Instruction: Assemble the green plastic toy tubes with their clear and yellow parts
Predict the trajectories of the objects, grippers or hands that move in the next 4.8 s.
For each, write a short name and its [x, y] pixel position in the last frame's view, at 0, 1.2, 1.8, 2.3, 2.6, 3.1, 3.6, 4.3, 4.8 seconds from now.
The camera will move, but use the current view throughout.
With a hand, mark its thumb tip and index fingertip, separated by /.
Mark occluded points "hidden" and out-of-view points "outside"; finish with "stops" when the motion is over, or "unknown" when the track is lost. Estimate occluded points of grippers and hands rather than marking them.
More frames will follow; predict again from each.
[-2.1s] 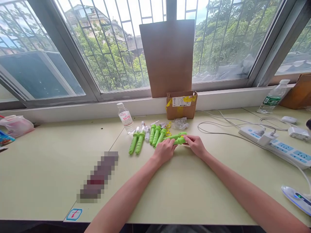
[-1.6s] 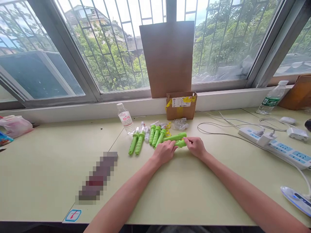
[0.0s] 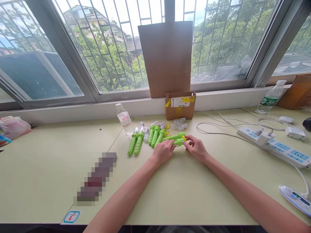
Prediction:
left hand: [175, 146]/[173, 144] [175, 146]/[174, 144] [175, 147]/[173, 145] [175, 147]/[173, 145] [176, 146]/[175, 144] [178, 144]/[175, 152] [178, 143]/[175, 151] [182, 150]/[175, 147] [180, 145]/[178, 149]

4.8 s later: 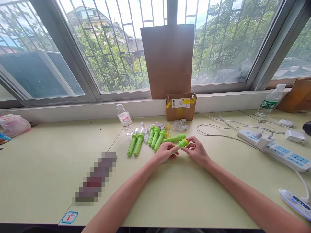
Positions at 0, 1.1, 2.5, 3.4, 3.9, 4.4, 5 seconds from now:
left hand: [180, 147]/[178, 151] [178, 143]/[175, 151] [179, 144]/[178, 154] [178, 143]/[178, 155] [181, 151]/[176, 149] [178, 146]/[176, 149] [175, 143]/[178, 150]
right hand: [182, 148]/[188, 144] [181, 148]/[183, 137] [181, 148]/[186, 141] [182, 149]/[187, 146] [182, 146]/[188, 144] [185, 144]/[191, 143] [185, 145]/[191, 141]

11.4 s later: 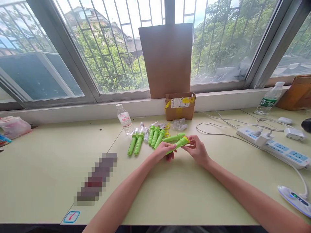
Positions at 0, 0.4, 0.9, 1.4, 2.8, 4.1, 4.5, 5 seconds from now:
left hand: [177, 145]/[176, 154] [178, 145]/[177, 150] [178, 144]/[175, 149] [177, 143]/[174, 149] [177, 142]/[176, 151] [177, 148]/[176, 145] [177, 148]/[175, 147] [176, 145]/[176, 149]

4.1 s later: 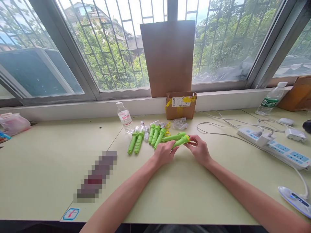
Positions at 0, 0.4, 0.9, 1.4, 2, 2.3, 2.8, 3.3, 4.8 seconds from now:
left hand: [177, 147]/[176, 144] [177, 147]/[175, 147] [177, 144]/[176, 148] [177, 142]/[174, 148] [180, 148]/[174, 146] [180, 146]/[174, 149] [180, 145]/[174, 149] [178, 143]/[176, 151] [178, 143]/[176, 149]

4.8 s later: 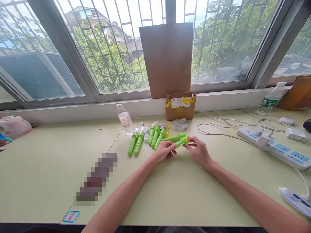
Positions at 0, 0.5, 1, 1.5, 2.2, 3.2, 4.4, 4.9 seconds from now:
left hand: [179, 144]/[176, 150] [179, 145]/[175, 149] [179, 145]/[174, 150] [178, 143]/[177, 152] [180, 148]/[173, 148] [181, 150]/[174, 148] [179, 145]/[178, 153] [178, 143]/[178, 152]

